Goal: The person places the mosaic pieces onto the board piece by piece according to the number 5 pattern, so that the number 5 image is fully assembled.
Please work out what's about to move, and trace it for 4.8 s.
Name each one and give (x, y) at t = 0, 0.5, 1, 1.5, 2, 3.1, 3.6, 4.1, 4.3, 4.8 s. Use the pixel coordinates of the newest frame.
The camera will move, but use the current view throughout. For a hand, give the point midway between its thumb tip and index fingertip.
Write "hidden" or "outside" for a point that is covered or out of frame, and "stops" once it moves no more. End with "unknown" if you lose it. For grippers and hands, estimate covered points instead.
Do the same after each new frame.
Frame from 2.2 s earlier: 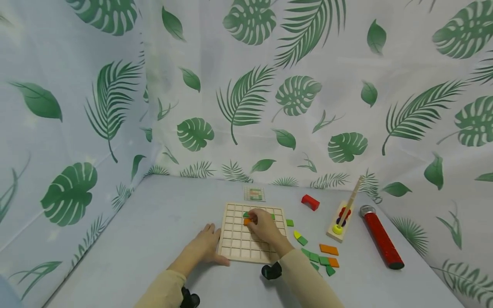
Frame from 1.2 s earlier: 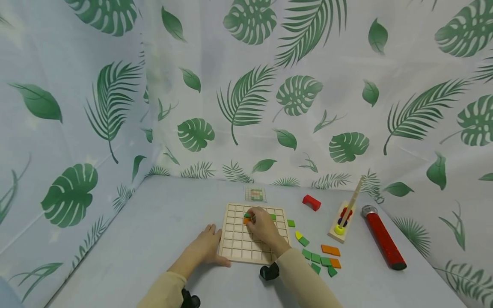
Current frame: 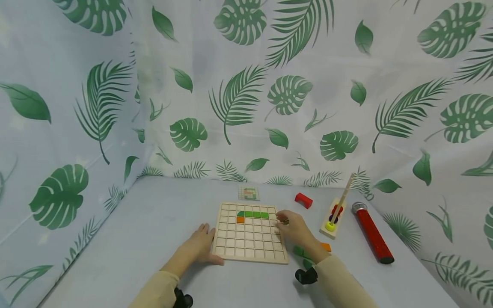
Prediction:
orange square tile: hidden hidden hidden (316, 245) (317, 244) (303, 238) (287, 234) (272, 231) (264, 231) (248, 227)
right hand: (284, 219) (305, 223) (316, 232) (323, 239) (326, 242) (312, 234) (297, 230) (282, 228) (274, 226) (258, 223)

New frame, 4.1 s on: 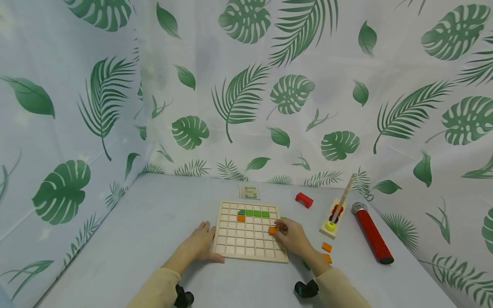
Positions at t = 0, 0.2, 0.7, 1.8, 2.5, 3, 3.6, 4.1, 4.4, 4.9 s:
orange square tile: (273, 230) (264, 229) (249, 226) (241, 225) stops
right hand: (282, 227) (275, 225) (259, 222) (251, 222) (258, 220) (282, 223) (315, 231) (333, 243) stops

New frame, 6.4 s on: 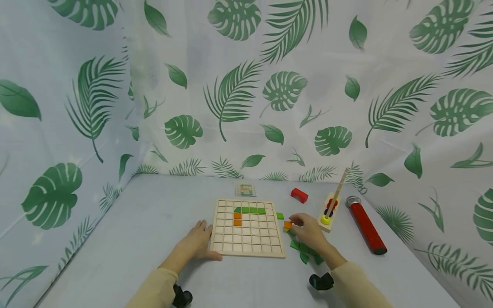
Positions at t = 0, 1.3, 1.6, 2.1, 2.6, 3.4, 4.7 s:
orange square tile: (288, 225) (250, 223) stops
right hand: (298, 222) (260, 219) (256, 220) (256, 220) (266, 221) (306, 227) (328, 247)

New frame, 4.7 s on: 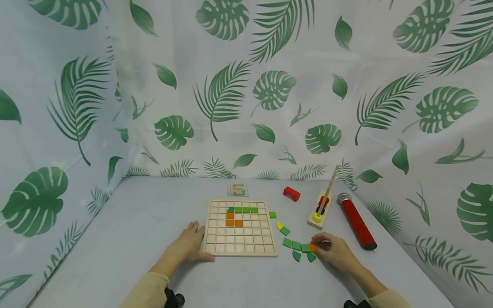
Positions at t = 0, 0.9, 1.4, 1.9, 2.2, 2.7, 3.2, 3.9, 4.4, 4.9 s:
orange square tile: (313, 248) (302, 231) (284, 224) (268, 222) (259, 223) (250, 223) stops
right hand: (320, 243) (309, 227) (292, 220) (276, 218) (267, 219) (258, 219) (255, 220) (261, 216) (285, 211) (290, 220)

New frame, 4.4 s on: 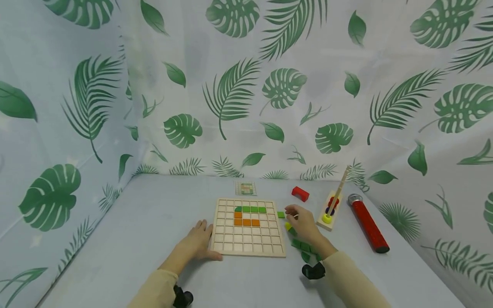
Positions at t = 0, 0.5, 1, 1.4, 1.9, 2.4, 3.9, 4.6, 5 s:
yellow quarter-circle tile: (288, 226) (288, 226) (286, 225) (290, 227) (290, 226) (293, 225) (264, 223) stops
right hand: (294, 212) (298, 220) (292, 226) (294, 229) (292, 222) (299, 222) (271, 219) (272, 218) (291, 215)

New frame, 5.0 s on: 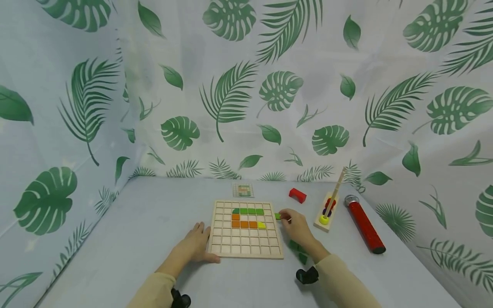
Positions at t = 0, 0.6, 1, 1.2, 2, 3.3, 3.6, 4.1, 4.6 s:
dark green square tile: (300, 235) (300, 235) (300, 233) (300, 233) (291, 230) (263, 232) stops
right hand: (288, 216) (304, 221) (307, 230) (306, 231) (299, 226) (272, 228) (271, 228) (276, 227) (288, 225)

